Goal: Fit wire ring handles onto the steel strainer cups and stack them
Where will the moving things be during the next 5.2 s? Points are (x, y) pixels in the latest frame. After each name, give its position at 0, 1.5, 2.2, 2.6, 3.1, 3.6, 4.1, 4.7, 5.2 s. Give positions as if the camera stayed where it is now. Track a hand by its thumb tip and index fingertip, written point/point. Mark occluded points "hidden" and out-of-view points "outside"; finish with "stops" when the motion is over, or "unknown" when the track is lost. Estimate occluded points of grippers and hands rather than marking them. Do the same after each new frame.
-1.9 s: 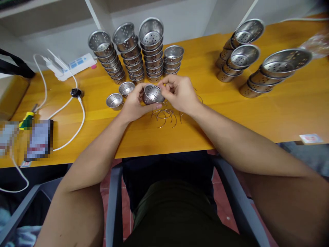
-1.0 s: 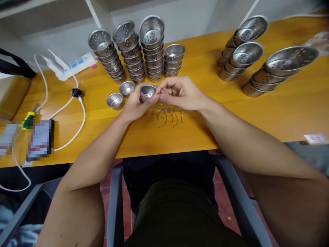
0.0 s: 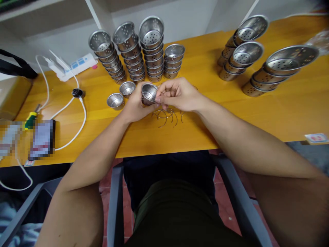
perforated steel strainer cup: (149, 94) (203, 50) (201, 62) (207, 63) stops
perforated steel strainer cup: (127, 89) (127, 89) (127, 89) (126, 89) (141, 86) (143, 85) (137, 87) stops
curved wire handle: (154, 97) (205, 56) hidden hidden hidden hidden hidden hidden hidden
curved wire handle: hidden hidden hidden hidden hidden (169, 95) (175, 89) (166, 86) (166, 85)
left hand: (161, 109)/(152, 85) (155, 100)/(146, 76) (131, 95)/(119, 78) (132, 98)/(124, 81) (149, 102)/(138, 72) (152, 102)/(139, 72) (152, 99)/(136, 75) (153, 97)/(135, 69) (152, 93)/(135, 72)
right hand: (151, 107)/(157, 99) (201, 62)/(201, 63) (194, 68)/(194, 61) (171, 92)/(167, 91) (170, 89)/(166, 90) (168, 94)/(166, 93) (173, 89)/(174, 89) (159, 79)/(162, 87) (159, 81)/(158, 79)

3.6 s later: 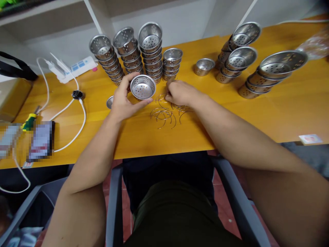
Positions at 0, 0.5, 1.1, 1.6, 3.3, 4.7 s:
perforated steel strainer cup: (143, 88) (137, 90) (138, 88) (139, 88) hidden (156, 101)
curved wire handle: (168, 97) (174, 92) (165, 88) (165, 87) (165, 87) (158, 95)
left hand: (151, 103)/(139, 75) (151, 101)/(135, 78) (152, 99)/(135, 72) (151, 95)/(135, 75) unknown
right hand: (167, 96)/(165, 95) (172, 91)/(173, 91) (158, 82)/(161, 89) (159, 84)/(157, 82) (160, 82)/(162, 84) (147, 92)/(156, 94)

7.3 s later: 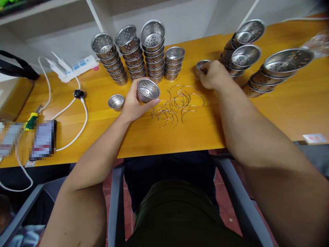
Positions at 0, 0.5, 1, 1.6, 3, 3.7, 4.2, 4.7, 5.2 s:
perforated steel strainer cup: (148, 91) (149, 88) (209, 37) (208, 59) (212, 62) stops
perforated steel strainer cup: (116, 102) (116, 102) hidden hidden (147, 92) (146, 90) (151, 92) (155, 96) (157, 96)
curved wire handle: (149, 90) (148, 89) (208, 41) hidden hidden hidden hidden hidden hidden
curved wire handle: hidden hidden hidden hidden (171, 100) (170, 91) (162, 86) (162, 89) (159, 92)
left hand: (157, 102)/(147, 81) (156, 105)/(146, 80) (141, 89)/(129, 64) (127, 80)/(117, 66) (155, 106)/(146, 82) (152, 108)/(143, 80) (154, 110)/(149, 86) (159, 112)/(155, 90) (167, 113)/(159, 86)
right hand: (189, 71)/(195, 77) (159, 99)/(154, 90) (197, 50)/(197, 56) (206, 66)/(202, 64) (174, 100)/(171, 101) (172, 95)/(172, 93) (157, 87)/(161, 87) (155, 90)/(157, 91) (152, 91)/(155, 91)

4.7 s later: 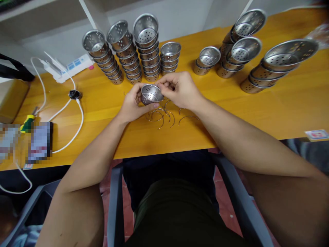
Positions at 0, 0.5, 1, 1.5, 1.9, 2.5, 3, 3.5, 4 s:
perforated steel strainer cup: (152, 95) (153, 95) (146, 93) (145, 93) (145, 93) (142, 90) (216, 18) (210, 50) (208, 49)
curved wire handle: (158, 88) (155, 91) (152, 93) (151, 94) (151, 94) (147, 92) (215, 31) hidden hidden
left hand: (156, 112)/(151, 89) (164, 112)/(155, 84) (156, 104)/(153, 88) (159, 107)/(150, 84) (158, 107)/(149, 84) (153, 104)/(146, 83) (141, 92)/(133, 74) (141, 93)/(136, 77) (128, 86)/(122, 74)
right hand: (151, 89)/(153, 90) (148, 90)/(152, 89) (146, 93)/(153, 93) (148, 101)/(155, 95) (148, 102)/(154, 97) (151, 102)/(148, 99) (202, 50)/(198, 46) (203, 68)/(203, 63) (206, 64)/(201, 58)

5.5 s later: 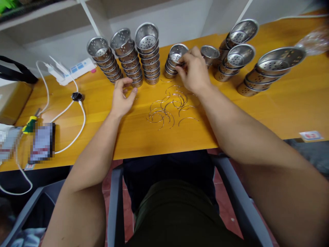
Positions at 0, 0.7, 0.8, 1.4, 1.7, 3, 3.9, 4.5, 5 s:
perforated steel strainer cup: (178, 54) (147, 86) (147, 87) (171, 63) (164, 70) (148, 91) (151, 91) stops
perforated steel strainer cup: (173, 62) (145, 93) (146, 93) (164, 71) (160, 79) (139, 98) (136, 95) (139, 92) (139, 92)
short stack of steel strainer cups: (170, 71) (143, 101) (143, 101) (96, 85) hidden (104, 89) stops
left hand: (139, 90)/(130, 81) (157, 110)/(148, 87) (156, 109)/(148, 87) (101, 77)/(90, 76) unknown
right hand: (168, 68)/(173, 66) (147, 104)/(152, 98) (147, 104)/(151, 99) (170, 73)/(174, 77) (167, 75)/(169, 84) (152, 104)/(152, 103) (162, 96)/(155, 94) (165, 110)/(164, 111) (160, 109)/(160, 112)

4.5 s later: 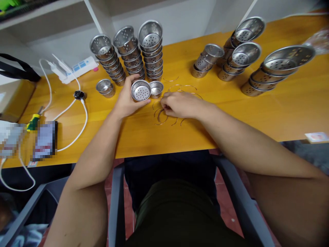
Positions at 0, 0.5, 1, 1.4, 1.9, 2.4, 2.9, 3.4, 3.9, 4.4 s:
perforated steel strainer cup: (141, 91) (141, 91) (143, 89) (140, 90) (150, 94) (154, 98) (156, 99) (150, 96) (149, 97) (146, 93)
curved wire handle: hidden (157, 107) (162, 95) (164, 87) (161, 84) (159, 90) (158, 92) (157, 96) (155, 100) (153, 93)
left hand: (151, 105)/(139, 76) (150, 106)/(139, 77) (150, 105)/(139, 79) (153, 104)/(140, 80) (161, 109)/(149, 82) (164, 115)/(155, 89) (165, 119)/(157, 89) (157, 107)/(155, 92) (160, 111)/(153, 89) (155, 107)/(147, 84)
right hand: (167, 109)/(166, 111) (161, 108)/(161, 111) (159, 103)/(162, 97) (155, 86)/(162, 85) (154, 84)/(163, 84) (149, 92)/(161, 90) (148, 94)/(162, 91) (153, 102)/(160, 95) (152, 108)/(160, 99) (153, 106)/(155, 96)

